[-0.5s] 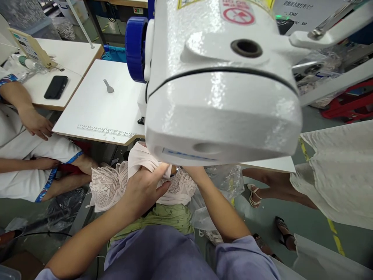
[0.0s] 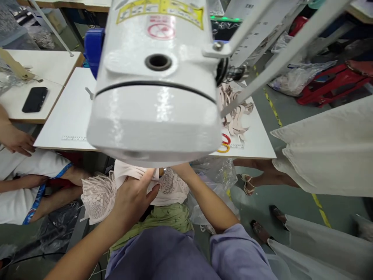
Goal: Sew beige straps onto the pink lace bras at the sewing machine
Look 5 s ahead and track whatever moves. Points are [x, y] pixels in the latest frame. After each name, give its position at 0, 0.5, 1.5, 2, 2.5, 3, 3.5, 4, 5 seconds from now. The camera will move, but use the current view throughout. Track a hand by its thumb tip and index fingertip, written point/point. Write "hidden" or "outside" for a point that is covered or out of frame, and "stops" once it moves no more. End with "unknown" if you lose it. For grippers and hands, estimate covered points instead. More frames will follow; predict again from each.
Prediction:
pink lace bra: [149, 176] [149, 178] [174, 205] [161, 195] [151, 197] [165, 193] [157, 200] [154, 202] [149, 201]
red and yellow scissors: [223, 143] [223, 143] [223, 143] [223, 143] [223, 143] [216, 142] [193, 218] [171, 220] [166, 215]
left hand: [156, 183]/[155, 164] [155, 184]/[156, 162] [163, 225]/[166, 206] [159, 198]/[155, 211] [152, 198]/[153, 209] [146, 189]/[145, 200] [147, 191]/[147, 199] [146, 198]/[147, 206] [143, 194]/[143, 204]

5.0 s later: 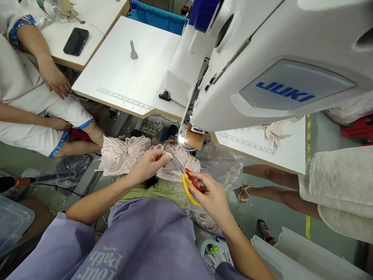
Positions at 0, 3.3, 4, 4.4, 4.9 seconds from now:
pink lace bra: [175, 165] [215, 126] [222, 137] [256, 135] [268, 183]
red and yellow scissors: [188, 180] hidden [248, 128] stops
left hand: [171, 156]/[166, 166] [177, 159]/[182, 136] [185, 160]/[190, 137] [183, 160]/[185, 128] unknown

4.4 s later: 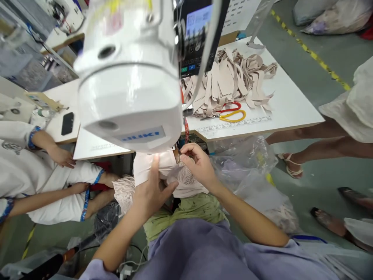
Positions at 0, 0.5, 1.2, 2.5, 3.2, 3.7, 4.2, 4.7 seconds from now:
pink lace bra: [163, 167] [187, 207] [175, 228] [197, 184] [179, 180] [180, 171] stops
pink lace bra: [124, 193] [124, 193] [124, 193] [124, 193] [124, 193] [122, 213] [219, 227] [199, 209]
right hand: [181, 155]/[182, 154] [196, 181]/[191, 184] [198, 202]/[197, 206] [258, 176]/[279, 160] [192, 185]/[187, 166] [148, 225]/[149, 208] [201, 157]/[210, 163] [204, 91]/[206, 92]

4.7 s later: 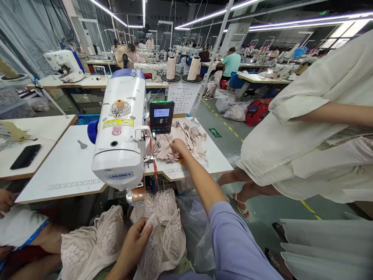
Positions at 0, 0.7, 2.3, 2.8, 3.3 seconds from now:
pink lace bra: [161, 245] [146, 216] [138, 218] [139, 217] [143, 215]
beige strap: [172, 145] [148, 194] [145, 197] [145, 197] [142, 196]
left hand: [152, 223]/[153, 229] [136, 206]/[140, 195] [136, 201]/[144, 197] [137, 201]/[143, 197] [134, 205]/[140, 199]
right hand: [170, 145]/[171, 146] [150, 186]/[152, 187] unknown

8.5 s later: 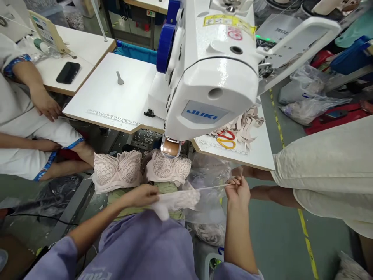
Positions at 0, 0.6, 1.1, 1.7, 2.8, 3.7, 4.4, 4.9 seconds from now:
pink lace bra: [174, 201] [167, 179] [170, 183] [165, 183] [167, 181] [170, 182] [169, 181] [167, 168]
beige strap: hidden [178, 170] [168, 177] [162, 178] [164, 180] [173, 172] [172, 169] [176, 148]
left hand: [159, 199]/[157, 202] [156, 167]/[160, 167] [165, 177]/[162, 181] [162, 179]/[163, 181] [162, 173]/[161, 177] [166, 172]/[168, 172] [169, 169]/[166, 174] [156, 154]/[168, 151]

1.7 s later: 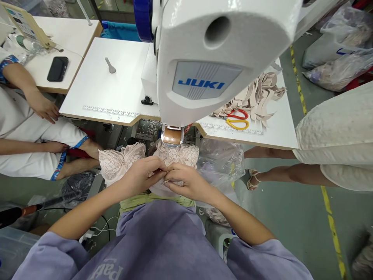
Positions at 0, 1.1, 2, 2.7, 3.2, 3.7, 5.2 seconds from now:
pink lace bra: [169, 176] [171, 173] [174, 174] [172, 174] [169, 160] [168, 159] [180, 150]
beige strap: [166, 171] [168, 173] [177, 164] [175, 161] [178, 137] [180, 143] hidden
left hand: [165, 172]/[166, 173] [165, 165]/[164, 169] [168, 164]/[171, 164] [172, 160]/[169, 166] [157, 146]/[169, 140] [155, 146]/[168, 141] [163, 145]/[170, 137]
right hand: [167, 184]/[164, 186] [169, 176]/[164, 176] [176, 165]/[174, 170] [177, 162]/[175, 163] [175, 136]/[182, 146] [179, 141]/[174, 136] [184, 131]/[183, 135]

